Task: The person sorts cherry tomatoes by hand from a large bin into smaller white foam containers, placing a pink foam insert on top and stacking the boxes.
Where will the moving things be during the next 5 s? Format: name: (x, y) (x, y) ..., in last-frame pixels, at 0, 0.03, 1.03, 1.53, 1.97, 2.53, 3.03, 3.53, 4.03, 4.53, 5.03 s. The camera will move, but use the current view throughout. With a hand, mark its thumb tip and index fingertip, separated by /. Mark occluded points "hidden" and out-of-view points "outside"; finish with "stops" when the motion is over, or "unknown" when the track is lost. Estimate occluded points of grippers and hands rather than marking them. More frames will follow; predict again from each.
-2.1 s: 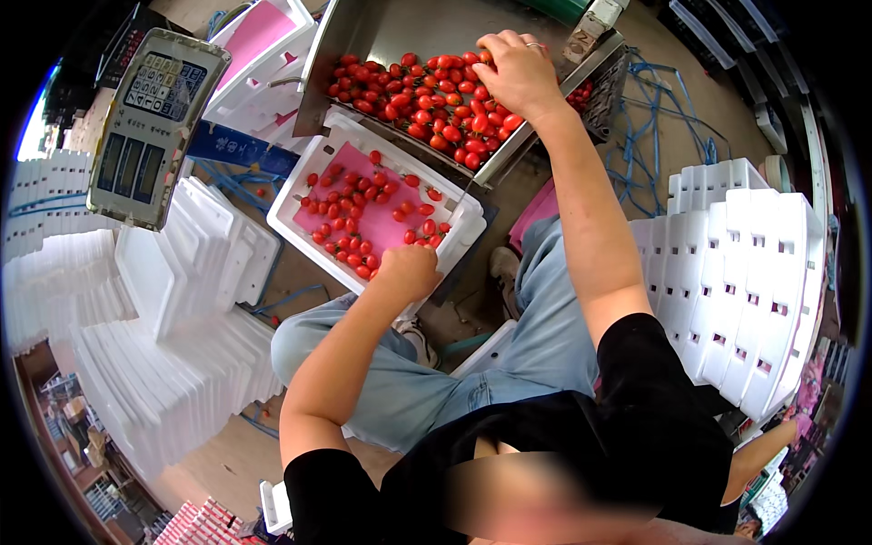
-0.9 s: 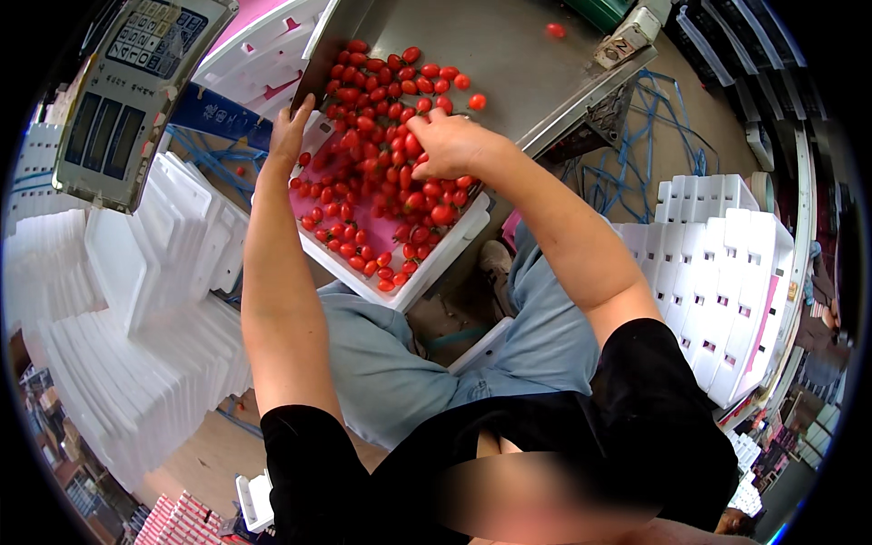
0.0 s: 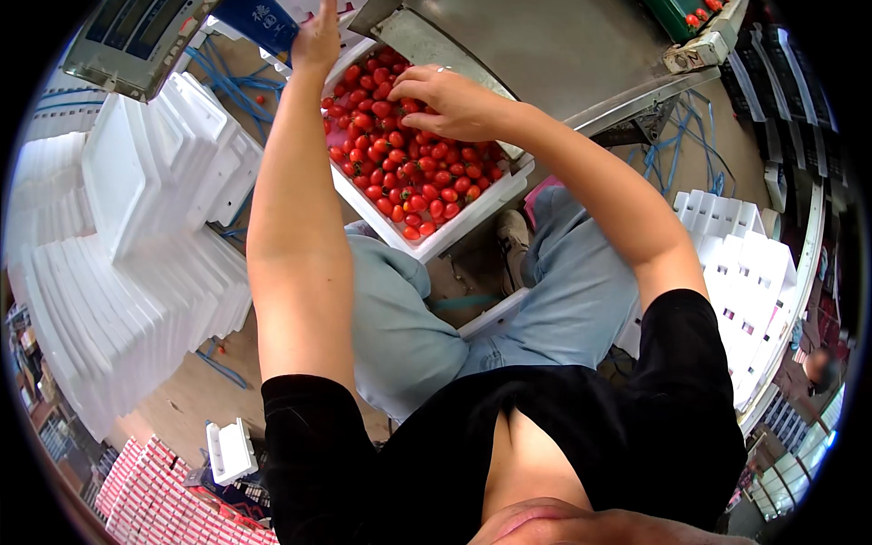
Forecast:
metal chute gate with lever: (443, 57) (444, 58) (482, 97) stops
left hand: (340, 1)/(336, 17) outside/(337, 7) (348, 112)/(319, 79) (344, 123)/(317, 90) (339, 139)/(313, 103) (365, 152)/(339, 107) (291, 135)/(259, 117) (309, 133)/(278, 116) (324, 133)/(287, 109) (334, 140)/(298, 115) (341, 145)/(314, 115)
right hand: (405, 119)/(397, 100) (412, 117)/(404, 98) (375, 177)/(355, 148) (399, 210)/(397, 209) (482, 206)/(478, 199) (520, 196)/(518, 185) (392, 214)/(388, 175) (359, 116)/(357, 86) (365, 146)/(364, 112) (415, 183)/(404, 155) (381, 160)/(370, 143)

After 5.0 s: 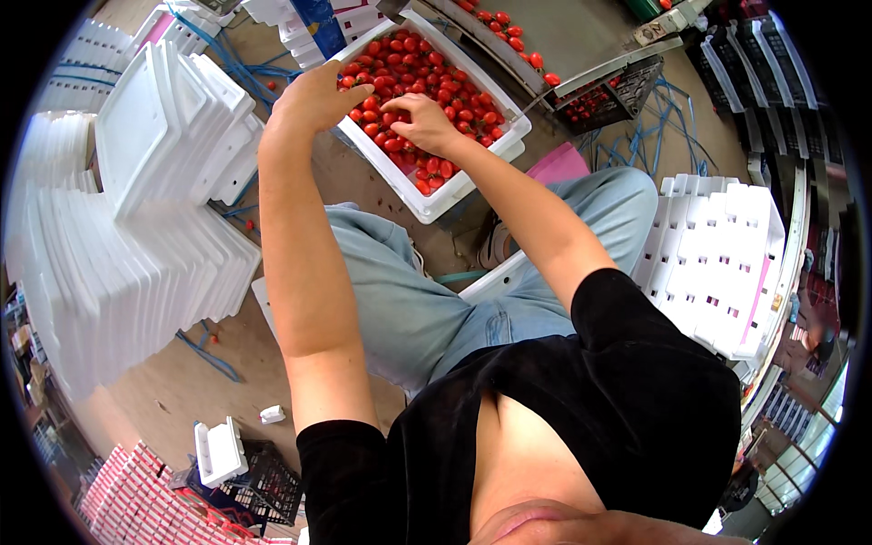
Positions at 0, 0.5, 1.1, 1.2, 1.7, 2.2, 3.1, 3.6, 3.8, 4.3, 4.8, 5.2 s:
left hand: (370, 88)/(343, 69) (380, 90)/(350, 67) (367, 93)/(341, 70) (371, 92)/(344, 69) (346, 82)/(315, 64) (344, 88)/(313, 70) (359, 86)/(327, 66) (347, 98)/(318, 81) (351, 98)/(321, 81) (358, 99)/(333, 80) (365, 103)/(339, 80) (363, 104)/(340, 80)
right hand: (395, 122)/(385, 107) (431, 131)/(423, 116) (610, 94)/(609, 91) (631, 76)/(629, 70) (440, 168)/(438, 139) (384, 145)/(376, 125) (430, 190)/(417, 166) (443, 254)/(436, 247) (444, 289)/(441, 287) (442, 289)/(443, 285) stops

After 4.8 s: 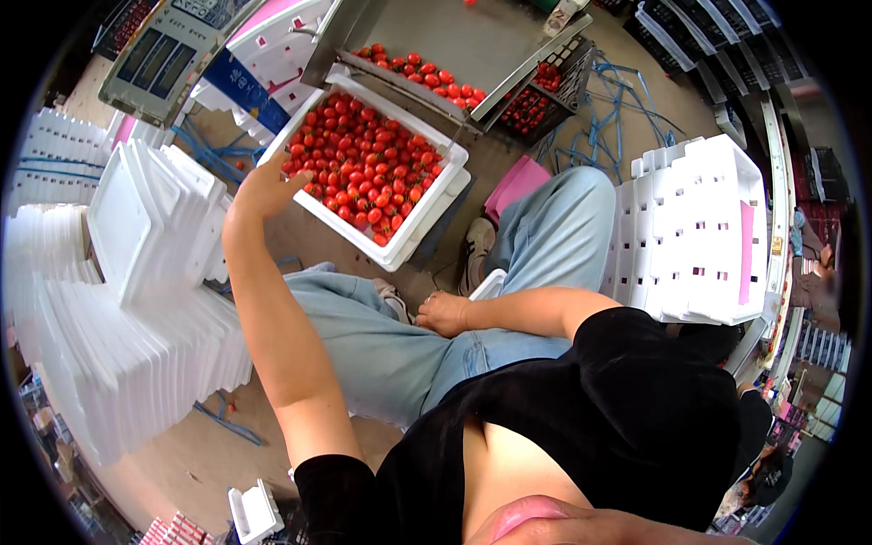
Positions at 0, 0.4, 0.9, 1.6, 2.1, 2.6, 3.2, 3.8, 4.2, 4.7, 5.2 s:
metal chute gate with lever: (406, 90) (406, 90) (406, 90) (406, 90) (406, 90) (406, 90) (406, 90) (406, 90) (391, 102) (391, 133) (400, 116)
left hand: (309, 176)/(286, 157) (308, 177)/(287, 157) (313, 173)/(290, 154) (320, 167)/(298, 149) (328, 165)/(307, 143) (348, 162)/(332, 135) (332, 97)/(321, 81) (307, 65)/(296, 41) (302, 66)/(297, 47) (294, 120)/(294, 103) (290, 104)/(292, 96)
right hand: (423, 331)/(426, 324) (422, 330)/(426, 324) (423, 329)/(426, 322) (424, 321)/(426, 315) (438, 321)/(430, 309) (452, 45)/(446, 35) (445, 59)/(438, 57) (582, 42)/(597, 32) (474, 97)/(460, 76) (379, 75)/(377, 51) (373, 188)/(357, 175)

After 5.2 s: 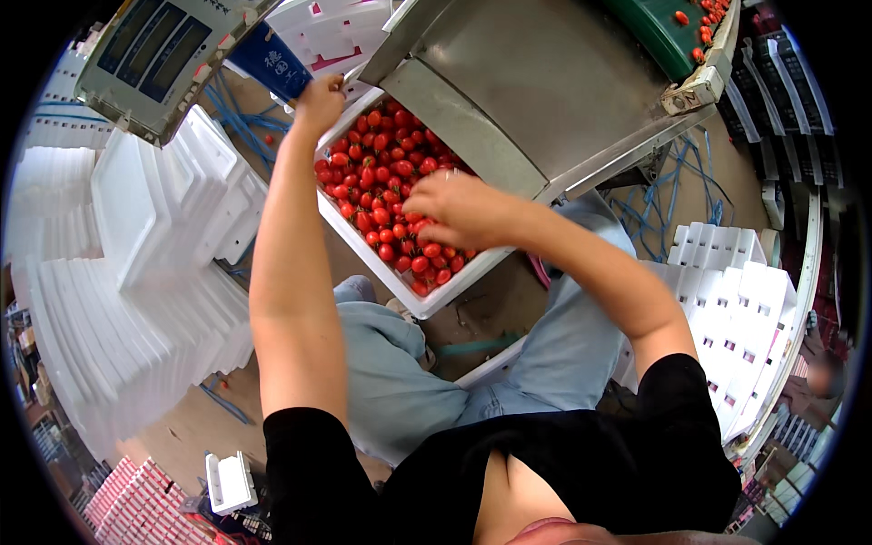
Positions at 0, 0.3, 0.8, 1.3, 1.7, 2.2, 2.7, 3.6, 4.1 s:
metal chute gate with lever: (463, 129) (479, 118) stops
pile of cherry tomatoes: (395, 191) (395, 191) (409, 189) (415, 191) (414, 183) (408, 188) (408, 193) (423, 194) (423, 194)
left hand: (338, 91)/(342, 79) (375, 19)/outside (305, 173)/(299, 138) (289, 171)/(276, 145) (278, 169)/(266, 147) (298, 159)/(285, 138) (298, 162)/(283, 141) (362, 172)/(344, 147) (379, 171)/(360, 143)
right hand: (425, 234)/(408, 213) (423, 288)/(406, 278) (407, 212)/(407, 171) (368, 176)/(363, 145) (357, 192)/(352, 155) (409, 234)/(406, 195) (417, 239)/(415, 201) (441, 38)/(434, 24) (464, 82)/(459, 77)

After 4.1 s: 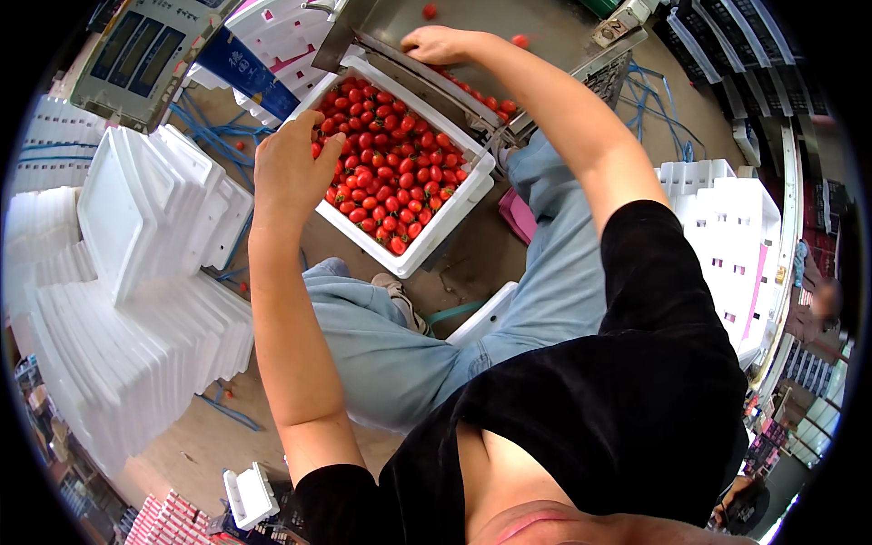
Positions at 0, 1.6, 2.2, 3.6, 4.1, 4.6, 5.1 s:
handful of cherry tomatoes: hidden (492, 94) (413, 119) hidden hidden hidden hidden
left hand: (336, 134)/(317, 116) (325, 155)/(303, 149) (330, 142)/(309, 125) (329, 155)/(306, 128) (328, 156)/(307, 132) unknown
right hand: (407, 57)/(403, 55) (504, 109)/(486, 99) (431, 116)/(405, 108) (496, 106)/(473, 98) (437, 75)/(427, 74) (404, 41)/(411, 39) (486, 99)/(476, 100)

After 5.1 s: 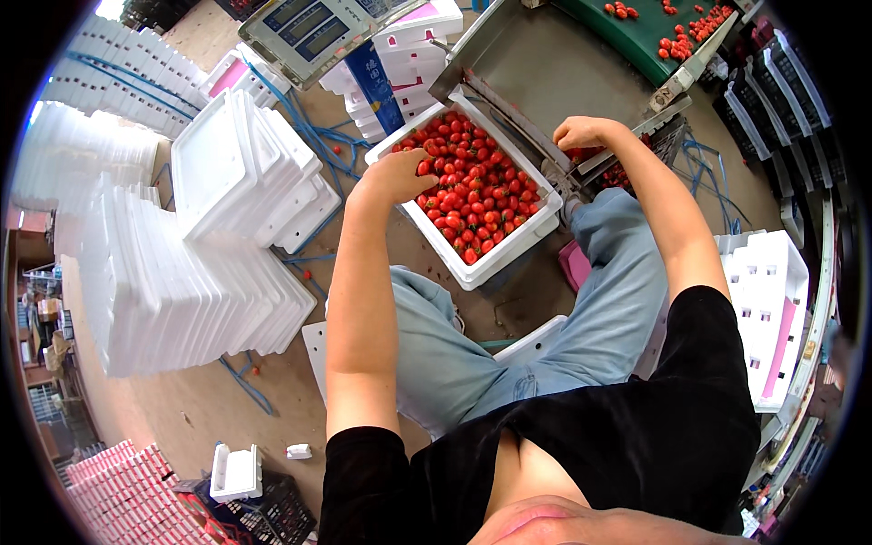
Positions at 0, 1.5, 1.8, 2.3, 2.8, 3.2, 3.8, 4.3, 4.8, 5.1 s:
pink foam sheet: (575, 263) (575, 263) (575, 263) (594, 265) (601, 266) (608, 267) (679, 221) (469, 173) (464, 179) (457, 181)
left hand: (432, 179)/(423, 155) (412, 181)/(396, 155) (418, 179)/(404, 154) (452, 202)/(447, 172) (464, 205)/(464, 178) (464, 201)/(461, 176) (432, 198)/(428, 169) (366, 210)/(362, 186) (264, 170)/(237, 169) (254, 164)/(229, 164)
right hand: (563, 149)/(554, 150) (456, 208)/(451, 178) (514, 225)/(501, 206) (620, 246)/(623, 244) (579, 264)/(582, 265) (581, 270)/(583, 269) (688, 223)/(688, 215) (459, 193)/(457, 187) (452, 217)/(442, 183) (452, 166)/(472, 134)

